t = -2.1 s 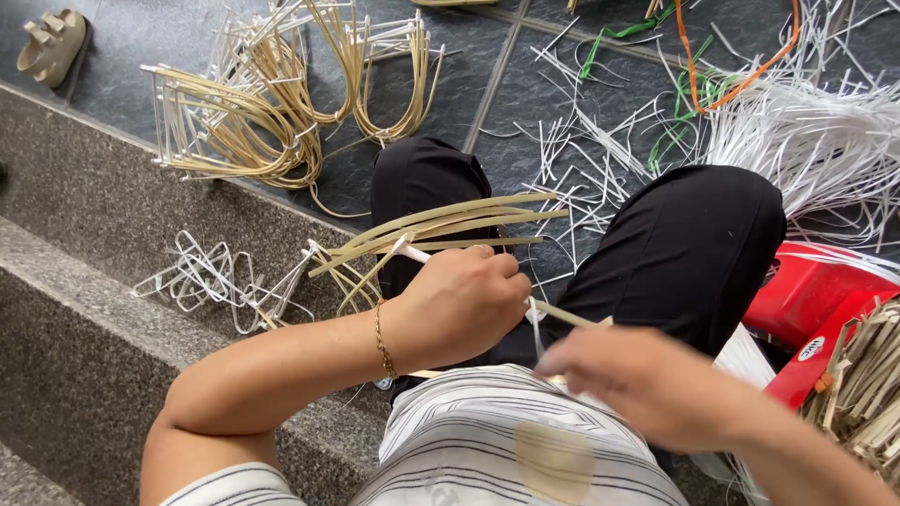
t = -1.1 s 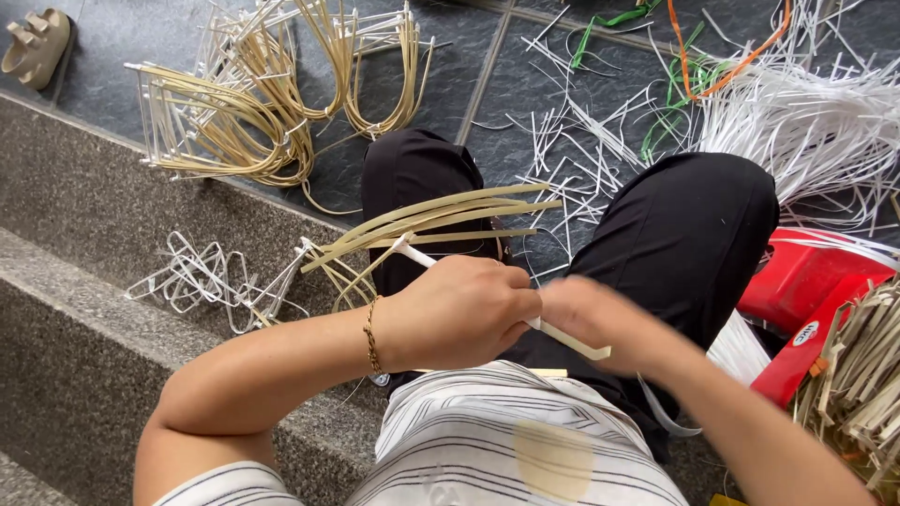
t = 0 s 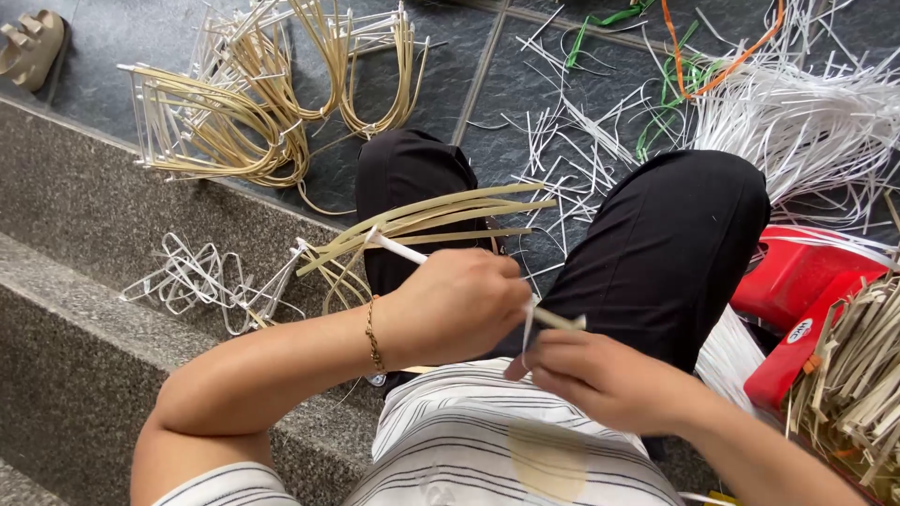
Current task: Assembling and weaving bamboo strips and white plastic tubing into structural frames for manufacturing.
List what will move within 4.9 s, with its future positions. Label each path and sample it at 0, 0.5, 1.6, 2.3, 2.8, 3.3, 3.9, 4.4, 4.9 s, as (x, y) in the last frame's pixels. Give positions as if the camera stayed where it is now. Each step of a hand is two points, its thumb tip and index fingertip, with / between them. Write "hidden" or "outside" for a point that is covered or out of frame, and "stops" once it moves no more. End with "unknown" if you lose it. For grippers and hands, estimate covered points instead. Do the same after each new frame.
U-shaped bamboo frame with white-wrapped crossbar: (420, 260) (427, 261) (427, 260) (428, 258) (419, 246) (355, 172) (404, 270) (408, 278) (384, 330)
thin white plastic binding strip: (527, 335) (647, 402) (634, 287) (565, 302) (536, 314) (586, 140) (442, 129) (491, 166) (481, 212)
left hand: (524, 314)/(504, 316) (529, 325)/(519, 321) (527, 317)/(513, 313) (525, 319)/(506, 313) (528, 300)/(507, 296) (477, 209)/(487, 201) (485, 235)/(492, 229) (493, 250)/(500, 238) (453, 318)/(458, 308)
right hand: (538, 372)/(526, 372) (526, 345)/(520, 361) (550, 363)/(540, 363) (575, 311)/(564, 316) (562, 347)/(545, 343) (541, 230)/(536, 199) (525, 262)/(508, 237) (512, 274)/(495, 241) (481, 264)/(473, 231)

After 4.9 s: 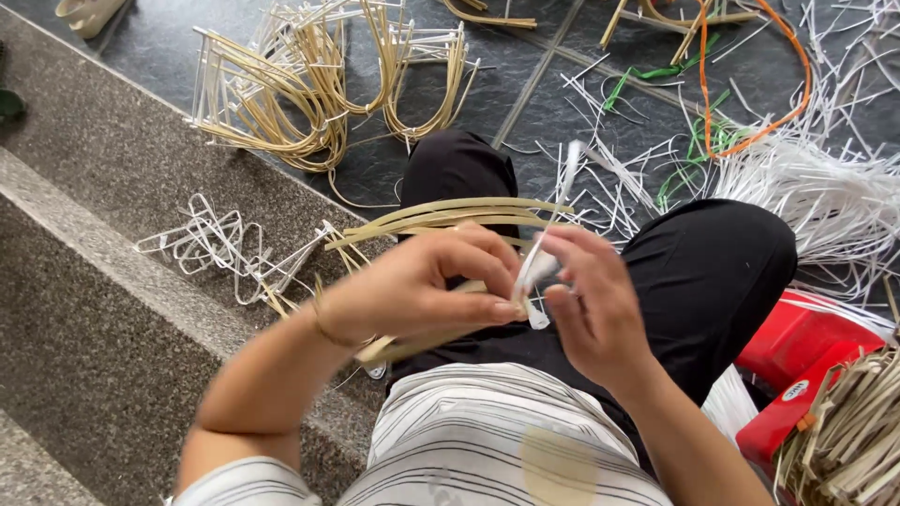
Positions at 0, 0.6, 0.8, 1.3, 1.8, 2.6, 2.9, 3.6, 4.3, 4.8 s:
U-shaped bamboo frame with white-wrapped crossbar: (436, 320) (441, 285) (439, 287) (438, 286) (439, 277) (450, 277) (448, 282) (450, 278) (455, 283) (446, 284)
thin white plastic binding strip: (551, 225) (572, 253) (558, 229) (510, 340) (538, 304) (555, 379) (564, 297) (617, 282) (645, 285) (567, 271)
left hand: (510, 321)/(512, 312) (551, 280)/(548, 274) (553, 294)/(542, 276) (523, 281)/(533, 275) (533, 290)/(547, 285) (559, 291)/(551, 275) (563, 295)/(563, 288) (552, 271)/(547, 262) (559, 307)/(555, 294) (556, 303)/(550, 295)
right hand: (542, 274)/(538, 242) (571, 245)/(555, 255) (546, 248)/(541, 264) (520, 341)/(514, 318) (565, 275)/(546, 300) (576, 332)/(565, 308) (577, 284)/(566, 306) (577, 309)/(576, 301) (598, 240)/(574, 227) (583, 252)/(566, 241)

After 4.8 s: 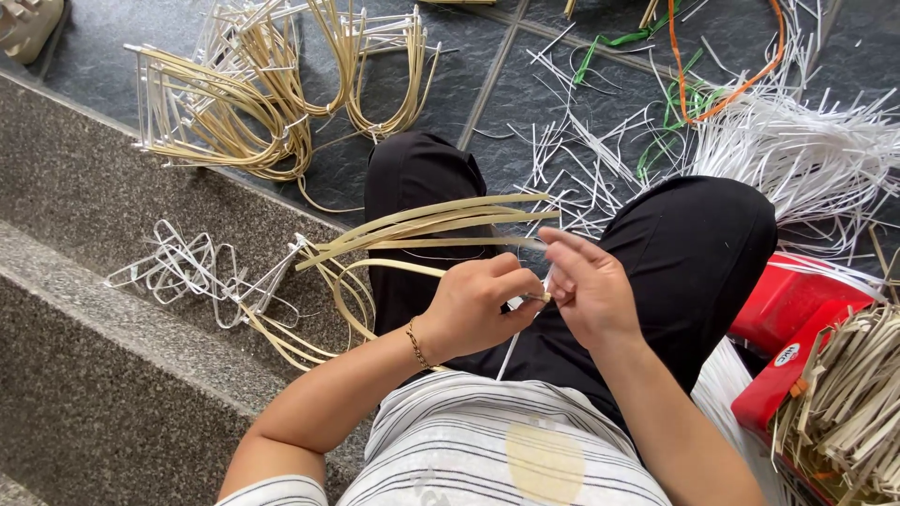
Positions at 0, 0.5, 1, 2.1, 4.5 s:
U-shaped bamboo frame with white-wrapped crossbar: (426, 295) (412, 293) (424, 294) (435, 305) (189, 338)
thin white plastic binding strip: (548, 267) (550, 286) (556, 274) (505, 329) hidden
left hand: (538, 305)/(530, 297) (537, 302)/(535, 295) (541, 302)/(530, 290) (506, 284)/(533, 278) (62, 330)/(78, 320)
right hand: (562, 246)/(545, 236) (554, 297)/(560, 255) (545, 270)/(539, 279) (501, 373)/(499, 372) unknown

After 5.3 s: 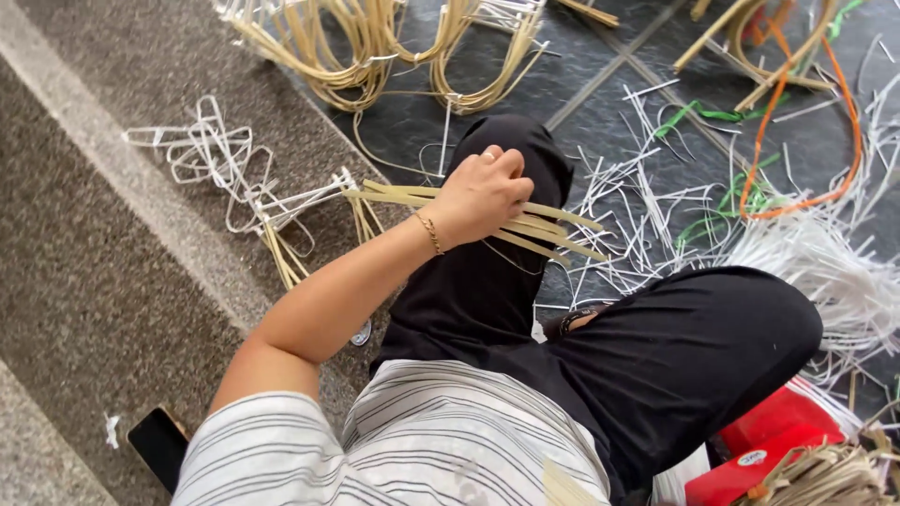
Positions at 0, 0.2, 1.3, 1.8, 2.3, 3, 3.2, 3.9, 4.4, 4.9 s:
long flat bamboo strip: (485, 205) (502, 143) (513, 224) (483, 221) (484, 222) (473, 224) (480, 220) (472, 224) (452, 243) (445, 237)
short bamboo piece with bent ends: hidden hidden hidden hidden hidden hidden hidden outside (715, 294) (696, 277)
left hand: (523, 206)/(519, 193) (498, 141)/(497, 139) (583, 265)/(626, 251) (571, 257)/(585, 227) (603, 250)/(601, 238) (590, 251)/(583, 232) (595, 255)/(591, 236) (589, 260)/(601, 233) (606, 358)/(606, 318) (615, 324)/(607, 278)

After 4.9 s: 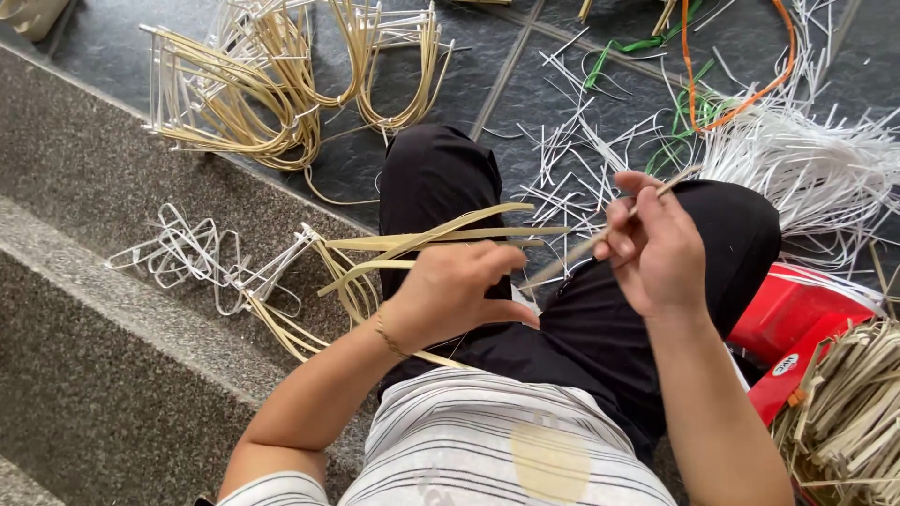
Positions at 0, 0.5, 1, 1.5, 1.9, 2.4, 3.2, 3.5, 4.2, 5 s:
long flat bamboo strip: (349, 292) (346, 285) (334, 302) (297, 304) (313, 298) (340, 282) (343, 283) (345, 282) (367, 275) (401, 268)
short bamboo piece with bent ends: (607, 232) (544, 291) (584, 283) (552, 285) (515, 301) (522, 302) (522, 304) (520, 313) (651, 302) hidden
left hand: (537, 309)/(514, 270) (530, 287)/(538, 247) (417, 201)/(435, 174) (212, 122)/(226, 155) (291, 145)/(305, 152) (516, 269)/(536, 255) (520, 275)/(539, 260) (528, 289)/(539, 274) (519, 284)/(530, 275) (511, 272)/(522, 260)
right hand: (645, 194)/(620, 195) (530, 296)/(529, 292) (581, 273)/(554, 251) (558, 267)/(542, 261) (511, 292)/(503, 290) (517, 297)/(509, 293) (516, 305)/(507, 298) (514, 310)/(504, 293) (636, 272)/(629, 253) (871, 336)/(872, 334)

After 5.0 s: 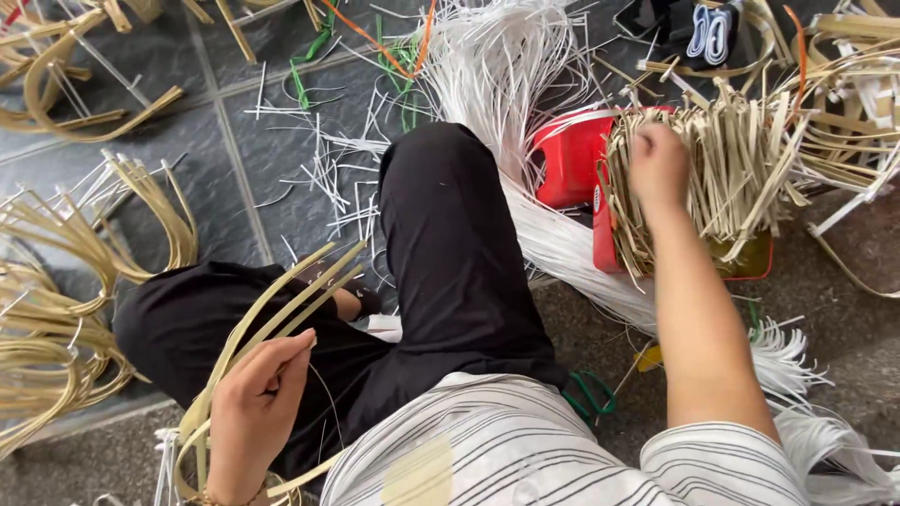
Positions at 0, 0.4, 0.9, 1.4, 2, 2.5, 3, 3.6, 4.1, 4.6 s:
long flat bamboo strip: (183, 457) (180, 461) (180, 453) (166, 469) (149, 494) outside outside outside (218, 467) (215, 478)
short pale bamboo piece with bent ends: hidden hidden (800, 147) (447, 208) (362, 253) (351, 335) (339, 364) hidden hidden hidden
left hand: (310, 351)/(311, 333) (306, 354)/(308, 336) (295, 347)/(294, 328) (363, 365)/(342, 337) (347, 363)/(314, 369) (277, 353)/(256, 325) (298, 356)/(280, 322) (297, 368)/(275, 346) (285, 350)/(266, 326) (274, 360)/(251, 333)
right hand: (634, 137)/(634, 135) (688, 179)/(695, 179) (858, 117)/(844, 113) (478, 143)/(456, 169) (376, 197)/(362, 230) (344, 319)/(322, 319) (340, 350)/(332, 357) outside (633, 167)/(636, 157) (730, 160)/(734, 163)

